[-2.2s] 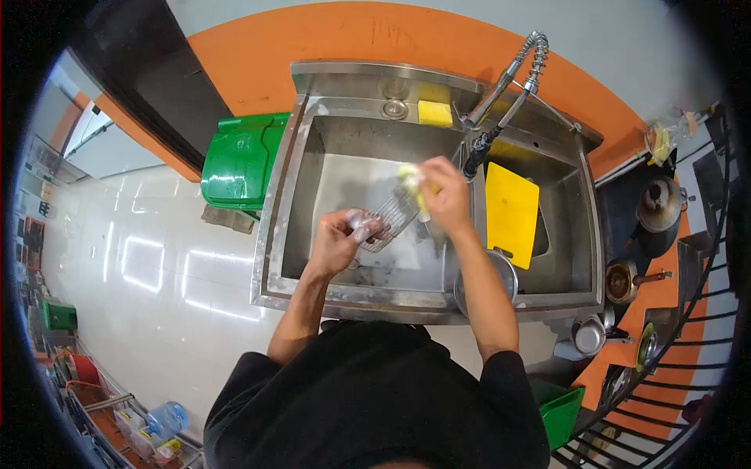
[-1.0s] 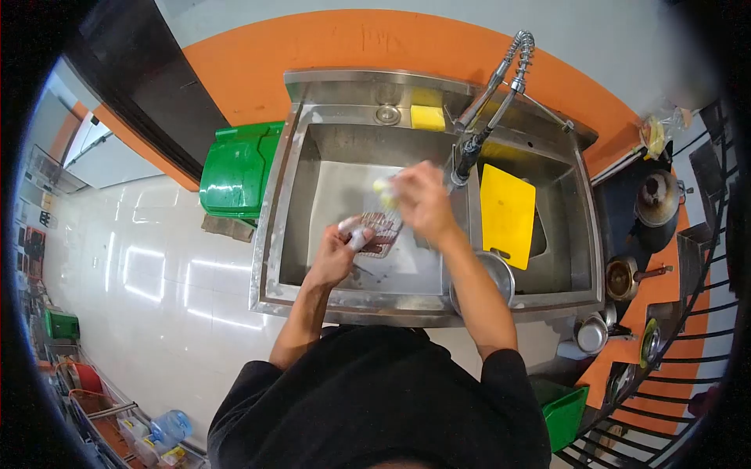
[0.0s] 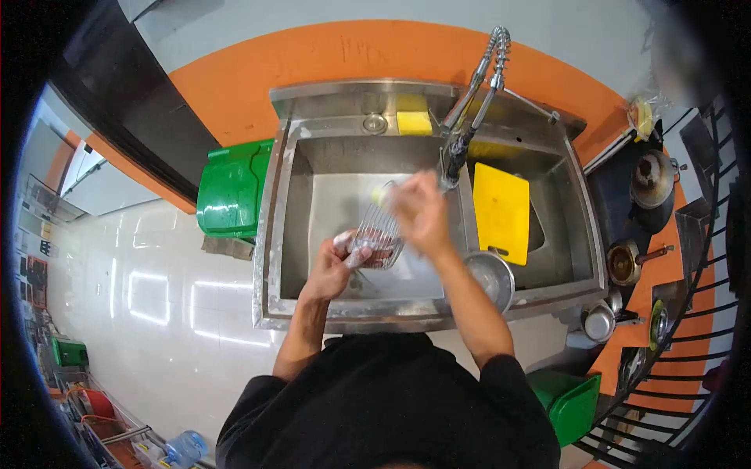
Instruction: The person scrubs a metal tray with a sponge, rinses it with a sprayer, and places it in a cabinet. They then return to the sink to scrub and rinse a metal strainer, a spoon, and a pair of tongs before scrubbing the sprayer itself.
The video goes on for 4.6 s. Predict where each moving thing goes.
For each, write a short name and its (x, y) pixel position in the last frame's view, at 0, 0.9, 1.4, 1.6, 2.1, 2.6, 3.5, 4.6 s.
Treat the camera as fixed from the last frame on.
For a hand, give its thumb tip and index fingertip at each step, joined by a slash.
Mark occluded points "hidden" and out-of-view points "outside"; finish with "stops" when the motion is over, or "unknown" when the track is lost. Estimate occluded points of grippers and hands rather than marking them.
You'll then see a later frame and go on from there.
round wire rack: (379, 229) (382, 216) (379, 227) (380, 236) (355, 252) (308, 259) (349, 231) (370, 258)
soapy yellow sponge: (384, 195) (363, 247) (405, 184) (400, 191) (365, 229) (341, 238) (362, 233) (393, 222)
left hand: (371, 245)/(378, 235) (366, 244)/(372, 237) (358, 260)/(364, 248) (356, 275)/(363, 258) (351, 259)/(361, 248) (292, 257)/(304, 240) (316, 238)/(325, 226) (351, 277)/(360, 256)
right hand: (393, 199)/(390, 186) (364, 241)/(363, 232) (404, 172)/(401, 167) (398, 176)/(390, 180) (367, 221)/(366, 212) (350, 209)/(352, 202) (369, 230)/(369, 225) (386, 210)/(384, 205)

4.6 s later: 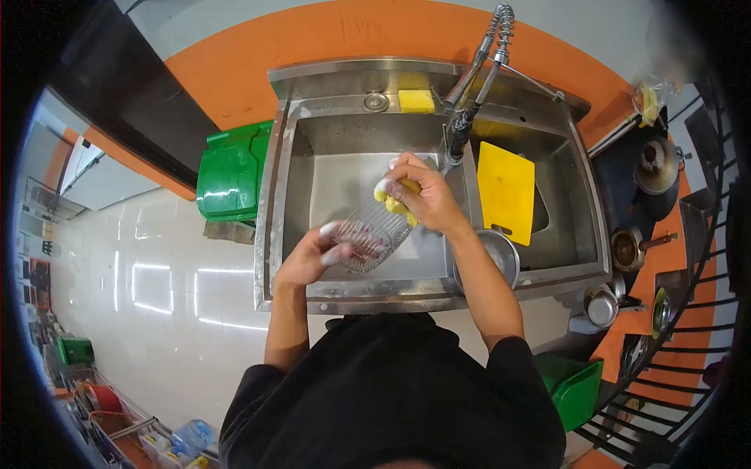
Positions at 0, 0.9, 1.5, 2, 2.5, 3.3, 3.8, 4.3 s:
round wire rack: (373, 233) (364, 214) (370, 209) (361, 202) (368, 209) (381, 220) (379, 226) (386, 231)
soapy yellow sponge: (397, 196) (369, 201) (391, 187) (369, 212) (420, 179) (417, 177) (395, 187) (390, 194)
left hand: (353, 253)/(363, 231) (353, 224)/(365, 217) (355, 229)/(365, 222) (351, 227)/(356, 210) (334, 230)/(342, 214) (353, 260)/(360, 255) (366, 232)/(379, 222) (372, 234)/(386, 230)
right hand: (389, 183)/(387, 178) (377, 198)/(375, 188) (388, 185)/(387, 177) (379, 219)/(376, 211) (422, 173)/(426, 167) (410, 155)/(413, 148) (388, 175)/(390, 164) (396, 199)/(393, 187)

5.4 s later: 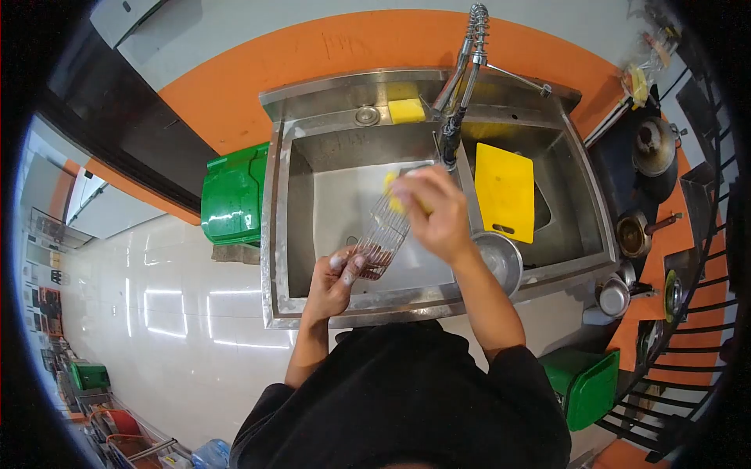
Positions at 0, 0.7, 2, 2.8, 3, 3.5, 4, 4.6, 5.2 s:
round wire rack: (383, 234) (373, 231) (408, 219) (413, 227) (412, 222) (405, 230) (408, 226) (410, 231) (401, 237)
soapy yellow sponge: (398, 192) (431, 205) hidden hidden (459, 262) (459, 262) (459, 262) (459, 262) hidden
black faucet sprayer on spring hose: (451, 138) (451, 138) (400, 152) (406, 160) (411, 158) (414, 170) (419, 164) (417, 159) (411, 178)
left hand: (361, 258)/(371, 251) (331, 253)/(343, 244) (400, 202)/(406, 201) (409, 211)/(414, 209) (410, 210)/(414, 209) (404, 214)/(409, 208) (411, 223)/(417, 217) (406, 222)/(409, 220) (403, 220)/(404, 219)
right hand: (393, 213)/(388, 201) (438, 204)/(434, 195) (408, 121)/(402, 138) (425, 126)/(418, 145) (425, 120)/(418, 142) (430, 130)/(428, 155) (444, 132)/(435, 154) (426, 126)/(419, 147) (426, 136)/(423, 160)

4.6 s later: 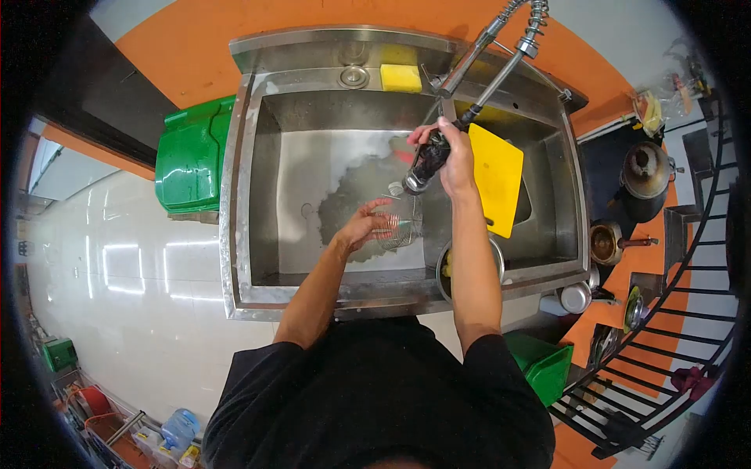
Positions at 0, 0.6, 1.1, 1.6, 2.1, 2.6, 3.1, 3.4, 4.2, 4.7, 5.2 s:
round wire rack: (392, 222) (379, 225) (378, 228) (386, 230) (383, 233) (383, 236) (374, 242) (385, 236) (390, 216) (386, 212) (355, 223)
black faucet sprayer on spring hose: (428, 161) (417, 182) (415, 194) (419, 186) (417, 189) (422, 186) (413, 201) (424, 190) (434, 179) (427, 178) (437, 151)
left hand: (389, 212)/(392, 208) (384, 207)/(385, 204) (377, 206)/(386, 213) (392, 218)/(396, 215) (390, 220)/(390, 216) (388, 219)/(388, 218) (381, 222)/(388, 217) (393, 230)/(391, 230) (381, 250)/(399, 235) (385, 241)/(398, 229) (342, 212)/(346, 208)
right hand: (442, 115)/(427, 138) (440, 128)/(429, 155) (448, 137)/(438, 167) (448, 141)/(437, 165) (449, 142)/(436, 167) (450, 140)/(439, 164) (444, 143)/(435, 169) (450, 145)/(442, 166) (453, 144)/(445, 161) (457, 141)/(442, 159) (412, 176)/(419, 173)

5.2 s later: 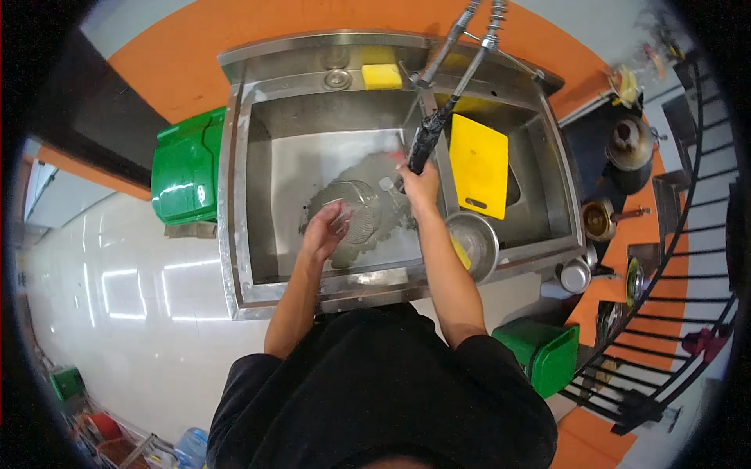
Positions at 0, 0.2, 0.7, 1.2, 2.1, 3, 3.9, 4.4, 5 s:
round wire rack: (349, 212) (344, 212) (357, 204) (327, 218) hidden (104, 371) (75, 389) hidden hidden
black faucet sprayer on spring hose: (422, 145) (419, 137) (425, 118) stops
left hand: (336, 202)/(339, 199) (313, 206)/(318, 204) (289, 229)/(286, 226) (278, 408)/(280, 409) (190, 428)/(192, 426) (148, 445)/(149, 444) (110, 434)/(110, 433) (93, 427)/(93, 426) (93, 430)/(93, 429)
right hand: (399, 163)/(406, 160) (393, 172)/(402, 161) (362, 195)/(357, 193) (326, 205)/(326, 198) (120, 368)/(120, 365) (100, 370)/(102, 369) (74, 388)/(74, 388) (73, 379)/(73, 377) unknown

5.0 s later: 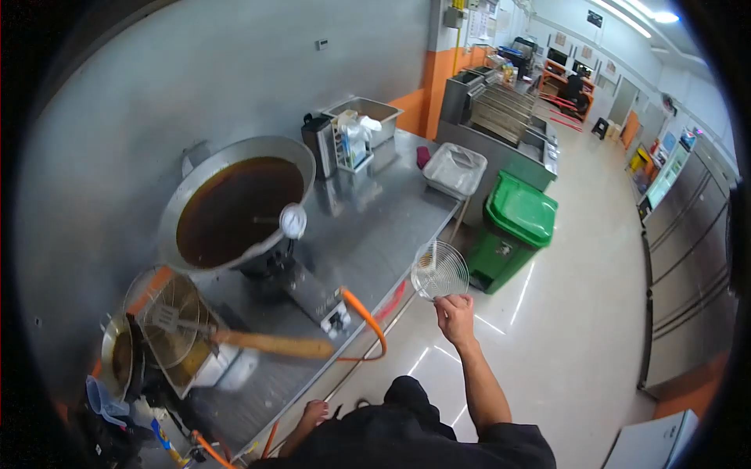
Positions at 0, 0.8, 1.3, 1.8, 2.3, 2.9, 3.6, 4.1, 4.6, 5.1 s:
round wire rack: (440, 272) (353, 172) hidden hidden hidden hidden hidden hidden hidden hidden
left hand: (324, 400)/(327, 399) (422, 413)/(418, 414) outside outside unknown
right hand: (440, 302)/(438, 297) (367, 191)/(360, 177) (415, 272)/(413, 265) outside outside unknown

